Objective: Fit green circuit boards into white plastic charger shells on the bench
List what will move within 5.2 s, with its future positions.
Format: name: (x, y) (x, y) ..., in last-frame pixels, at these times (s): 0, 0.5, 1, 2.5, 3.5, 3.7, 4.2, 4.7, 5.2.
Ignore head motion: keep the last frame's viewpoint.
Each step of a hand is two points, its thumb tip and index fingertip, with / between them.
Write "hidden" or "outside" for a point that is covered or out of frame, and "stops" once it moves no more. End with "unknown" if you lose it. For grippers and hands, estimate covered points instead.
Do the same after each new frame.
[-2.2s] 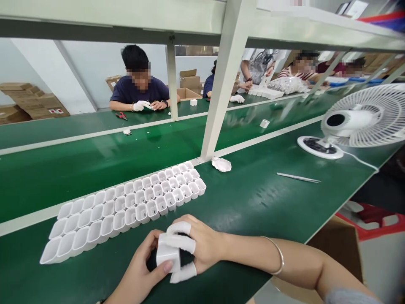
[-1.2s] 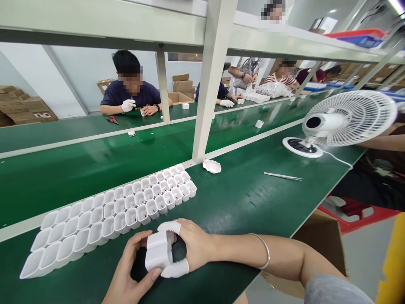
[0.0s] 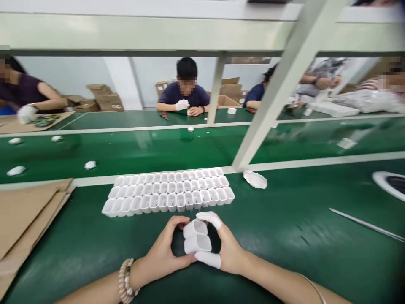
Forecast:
white plastic charger shell: (196, 230) (193, 232) (192, 233) (190, 236) (202, 254) (200, 253) (187, 230) stops
white plastic charger shell: (197, 244) (195, 248) (194, 247) (195, 246) (193, 253) (191, 252) (177, 235) stops
green circuit board with white pad: (90, 165) (90, 165) (90, 165) (90, 165) (90, 165) (90, 165) (168, 168) (199, 231) (198, 248)
left hand: (192, 254)/(188, 222) (194, 268)/(191, 216) (192, 258)/(189, 215) (196, 252)/(190, 234) (207, 290)/(205, 243) (205, 283)/(205, 245) (194, 246)/(188, 223) (192, 241)/(188, 219) (193, 245)/(190, 220)
right hand: (196, 257)/(198, 218) (197, 250)/(194, 222) (194, 253)/(191, 220) (191, 250)/(192, 218) (164, 168)/(159, 158) (155, 168)/(153, 156) (176, 175)/(179, 160) (207, 241)/(202, 218) (207, 262)/(199, 231)

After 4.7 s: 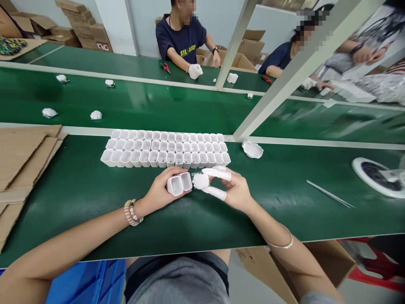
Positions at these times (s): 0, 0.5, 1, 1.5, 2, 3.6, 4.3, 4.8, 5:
white plastic charger shell: (186, 182) (187, 181) (177, 184) (177, 188) (177, 189) (181, 169) (201, 121) (211, 122) (215, 122)
white plastic charger shell: (175, 185) (177, 185) hidden hidden hidden (190, 186) (190, 190) stops
green circuit board with white pad: (200, 181) (197, 194) (193, 185) (188, 189) (185, 188) (191, 170) hidden hidden hidden
left hand: (189, 191)/(187, 173) (189, 194)/(188, 175) (186, 189)/(183, 182) (185, 191)/(181, 188) (183, 191)/(181, 188) (193, 198)/(188, 174) (190, 198)/(196, 185) stops
right hand: (204, 191)/(202, 173) (202, 205)/(198, 182) (197, 194)/(195, 177) (195, 196)/(192, 180) (194, 198)/(191, 180) (194, 180)/(195, 167) (213, 124)/(209, 122) unknown

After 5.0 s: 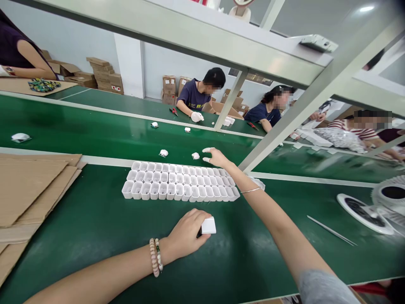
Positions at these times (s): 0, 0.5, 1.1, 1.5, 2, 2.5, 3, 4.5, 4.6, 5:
white plastic charger shell: (250, 165) (295, 174) stops
white plastic charger shell: (208, 225) (208, 226) (215, 224) (222, 219) (216, 218) (215, 217) (217, 218) (221, 163) stops
white plastic charger shell: (127, 190) (127, 190) (127, 190) (127, 190) (127, 190) (127, 190) (127, 190) (127, 190) (129, 191) (154, 188)
green circuit board with white pad: (196, 156) (203, 157) (236, 209) (220, 223) (215, 222) (214, 221) (210, 222) hidden hidden hidden
green circuit board with white pad: (164, 153) (164, 153) (164, 153) (164, 153) (164, 153) (164, 153) (164, 153) (227, 158) (229, 153) (207, 184)
left hand: (210, 235)/(213, 220) (209, 233)/(214, 213) (209, 225)/(200, 215) (203, 224)/(206, 210) (202, 224)/(203, 212) (199, 223)/(203, 212) (200, 226)/(205, 214) (126, 199)/(126, 189) (131, 197)/(128, 193) (159, 200)/(150, 182)
right hand: (207, 159)/(206, 155) (206, 160)/(205, 155) (227, 219)/(227, 198) (218, 235)/(222, 215) (214, 234)/(220, 214) (212, 231)/(217, 215) (203, 237)/(205, 222) (229, 161)/(227, 159) (228, 157)/(226, 154) (201, 194)/(198, 169)

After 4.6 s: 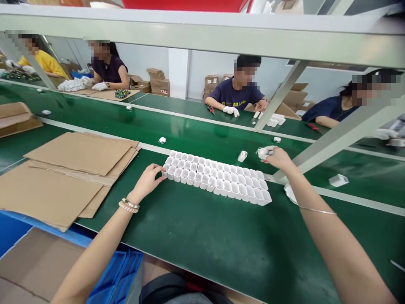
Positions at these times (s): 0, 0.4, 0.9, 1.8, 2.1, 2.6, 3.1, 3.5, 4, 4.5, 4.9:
white plastic charger shell: (165, 171) (183, 169) (191, 187) (191, 187) (191, 186) (190, 186) (191, 186) (191, 186) (190, 183) (193, 183) (195, 183)
green circuit board with white pad: (263, 153) (223, 167) (205, 184) (202, 182) (203, 182) (200, 179) (199, 182) (197, 183) stops
left hand: (166, 175)/(165, 173) (186, 179)/(181, 163) (194, 197)/(198, 179) (194, 198)/(198, 180) (196, 198)/(199, 179) (194, 197)/(194, 178) (194, 194)/(194, 177) (195, 195)/(194, 179) (192, 193)/(188, 176) (192, 193)/(192, 178) (194, 194)/(185, 174)
right hand: (264, 159)/(262, 155) (221, 180)/(222, 160) (206, 200)/(204, 178) (205, 197)/(205, 177) (204, 197)/(206, 183) (202, 202)/(208, 176) (196, 209)/(206, 176) (191, 217)/(199, 179) (199, 205)/(198, 187) (195, 213)/(194, 189) (191, 196)/(188, 172)

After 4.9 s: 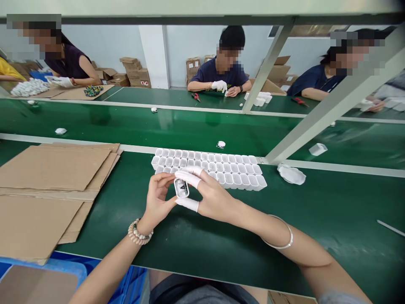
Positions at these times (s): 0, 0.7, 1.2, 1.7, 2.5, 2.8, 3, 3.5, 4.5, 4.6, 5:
white plastic charger shell: (182, 187) (217, 143) stops
white plastic charger shell: (155, 162) (153, 162) (151, 163) (175, 183) (179, 199) (180, 199) (180, 198) stops
green circuit board with white pad: (221, 144) (221, 144) (244, 147) (197, 184) (194, 201) (195, 201) (194, 199) (194, 198) (185, 190) (186, 191) (185, 194)
left hand: (185, 197)/(171, 176) (156, 168)/(155, 167) (160, 168)/(150, 158) (178, 194)/(175, 175) (177, 188)/(188, 193) (179, 188)/(189, 193) (181, 188)/(190, 193) (182, 188)/(190, 192) (176, 181)/(189, 187) stops
right hand: (181, 201)/(173, 175) (219, 141)/(220, 132) (245, 150)/(243, 147) (208, 189)/(201, 173) (200, 204)/(195, 194) (201, 205)/(194, 193) (201, 204)/(193, 195) (200, 203)/(195, 194) (198, 210)/(189, 193) (197, 210)/(189, 193) (195, 212)/(186, 197)

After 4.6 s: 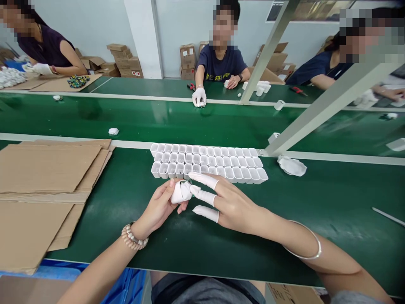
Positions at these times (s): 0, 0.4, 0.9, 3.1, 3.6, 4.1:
white plastic charger shell: (179, 193) (179, 194) (179, 196) (180, 194) (200, 174) (213, 124)
green circuit board with white pad: (186, 190) (184, 193) (181, 195) (182, 195) (204, 174) hidden
right hand: (198, 208)/(189, 191) (196, 211)/(185, 196) (195, 211)/(185, 196) (182, 210)/(191, 194) (201, 184)/(200, 168) (216, 129)/(214, 119)

